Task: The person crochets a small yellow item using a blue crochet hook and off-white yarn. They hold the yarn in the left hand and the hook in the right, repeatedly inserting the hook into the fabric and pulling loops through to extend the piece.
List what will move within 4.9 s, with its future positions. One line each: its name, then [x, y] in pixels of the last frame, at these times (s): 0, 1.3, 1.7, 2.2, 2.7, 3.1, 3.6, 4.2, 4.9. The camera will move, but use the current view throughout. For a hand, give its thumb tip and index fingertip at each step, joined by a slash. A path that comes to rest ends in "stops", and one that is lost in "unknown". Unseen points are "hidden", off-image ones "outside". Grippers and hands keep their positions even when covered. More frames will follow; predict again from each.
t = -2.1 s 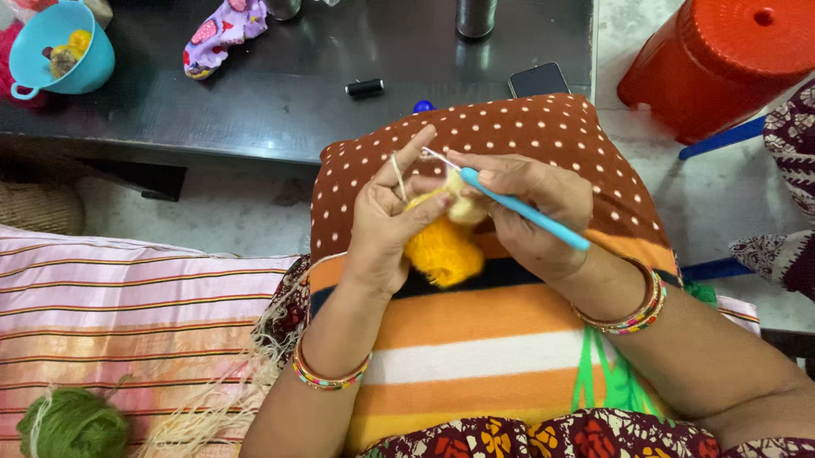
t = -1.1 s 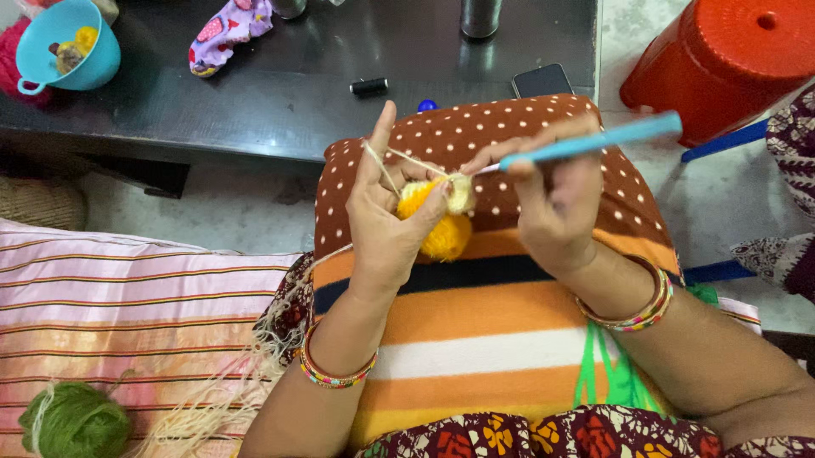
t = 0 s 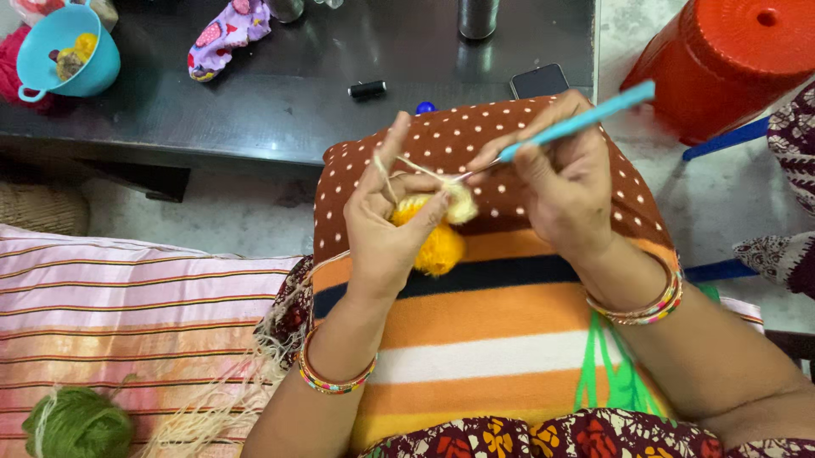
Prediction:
blue crochet hook: [558, 131] [548, 120] [528, 130] [552, 137] [539, 135] [536, 152] [509, 138] [516, 133] [554, 125]
yellow and cream crochet piece: [433, 229] [436, 240] [437, 242] [436, 242] [436, 234] [469, 226] [471, 229] [470, 228] [476, 212]
off-white yarn strand: [383, 162] [396, 158] [401, 160] [396, 159] [398, 158] [400, 159] [323, 120] [403, 122] [396, 137]
left hand: [451, 196]/[402, 118] [454, 205]/[421, 117] [446, 206]/[435, 128] [446, 205]/[419, 123] [449, 200]/[419, 120] [412, 169]/[410, 127] [344, 163]/[334, 116] [438, 184]/[417, 101] [462, 198]/[400, 110]
right hand: [526, 147]/[534, 136] [522, 145]/[524, 138] [513, 143]/[512, 138] [512, 159]/[528, 146] [512, 147]/[520, 138] [497, 165]/[515, 152] [504, 148]/[499, 142] [501, 151]/[496, 142] [526, 144]/[527, 136]

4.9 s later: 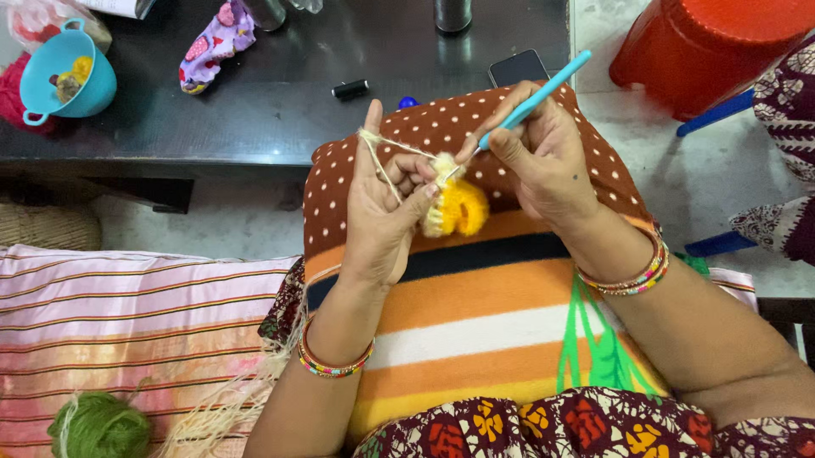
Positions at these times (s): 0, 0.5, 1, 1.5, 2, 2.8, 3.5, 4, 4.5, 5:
blue crochet hook: [518, 113] [509, 119] [503, 118] [549, 128] [547, 139] [508, 223] [520, 133] [517, 160] [519, 140] [513, 163]
yellow and cream crochet piece: [455, 204] [448, 217] [466, 222] [468, 233] [455, 228] [452, 224] [469, 225] [462, 230] [453, 244] [474, 233]
off-white yarn strand: [371, 136] [370, 136] [375, 145] [367, 136] [368, 133] [361, 136] [393, 145] [397, 152] [409, 166] [401, 150]
left hand: [438, 191]/[374, 110] [438, 186]/[376, 104] [451, 194]/[377, 104] [447, 196]/[370, 101] [440, 188]/[367, 101] [430, 185]/[358, 105] [450, 195]/[400, 115] [438, 204]/[415, 132] [439, 201]/[433, 140] [448, 201]/[415, 131]
right hand: [492, 134]/[495, 126] [489, 146]/[488, 135] [493, 136]/[489, 132] [514, 147]/[520, 136] [491, 170]/[508, 152] [456, 211]/[466, 197] [500, 142]/[509, 141] [479, 171]/[493, 163] [506, 148]/[510, 145] [475, 170]/[496, 162]

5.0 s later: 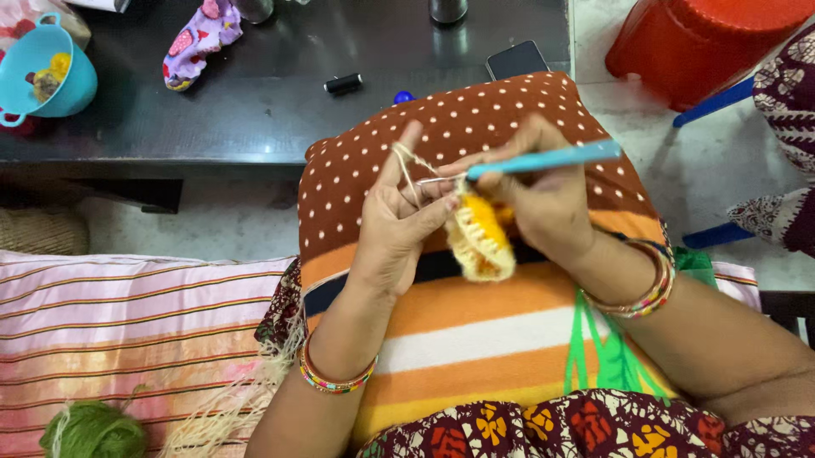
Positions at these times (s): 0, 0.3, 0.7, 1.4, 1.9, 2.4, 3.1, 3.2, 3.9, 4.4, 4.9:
blue crochet hook: [520, 164] [532, 125] [499, 235] [506, 199] [525, 136] [522, 141] [520, 232] [558, 157] [544, 125] [513, 192] [531, 216]
yellow and cream crochet piece: [479, 235] [465, 235] [466, 236] [459, 241] [462, 239] [473, 231] [463, 220] [469, 216] [460, 232] [467, 240] [462, 243]
off-white yarn strand: [401, 151] [386, 144] [392, 157] [394, 161] [383, 146] [390, 149] [365, 141] [371, 140] [366, 154] [392, 163] [388, 167]
left hand: [452, 204]/[416, 131] [446, 194]/[401, 118] [440, 197]/[406, 134] [442, 204]/[417, 149] [441, 197]/[394, 116] [447, 203]/[406, 124] [439, 190]/[365, 110] [441, 189]/[376, 108] [436, 195]/[371, 120] [457, 208]/[398, 126] [443, 201]/[400, 129]
right hand: [480, 172]/[502, 163] [507, 146]/[514, 133] [467, 206]/[460, 199] [471, 201]/[482, 189] [511, 140]/[517, 135] [486, 153]/[500, 150] [478, 204]/[474, 212] [506, 164]/[528, 159] [517, 140]/[527, 133] [477, 192]/[489, 178] [477, 207]/[491, 192]

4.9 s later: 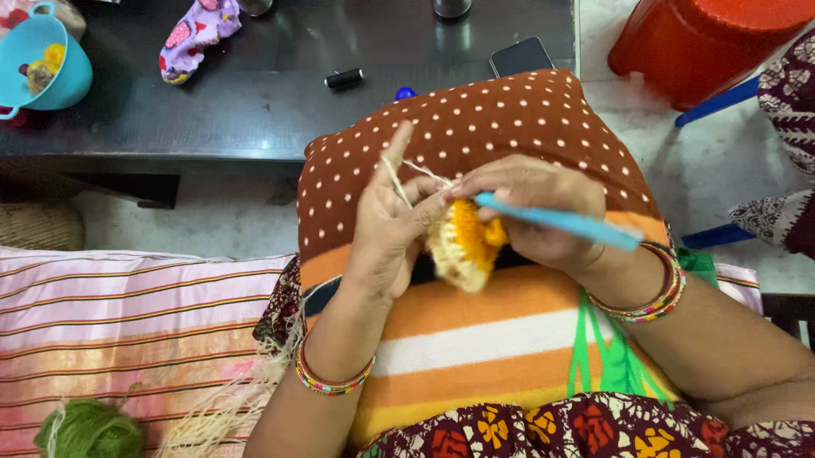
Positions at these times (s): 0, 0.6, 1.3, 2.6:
blue crochet hook: [539, 215] [519, 172] [530, 158] [507, 165]
yellow and cream crochet piece: [465, 242] [463, 228] [466, 230] [462, 220]
off-white yarn strand: [391, 164] [387, 159] [379, 159] [377, 150]
left hand: [447, 200]/[403, 126] [459, 195]/[400, 113] [458, 194]/[387, 115] [425, 171]/[391, 112]
right hand: [483, 206]/[498, 190] [477, 176]/[504, 166] [490, 165]/[517, 156] [464, 164]/[484, 157]

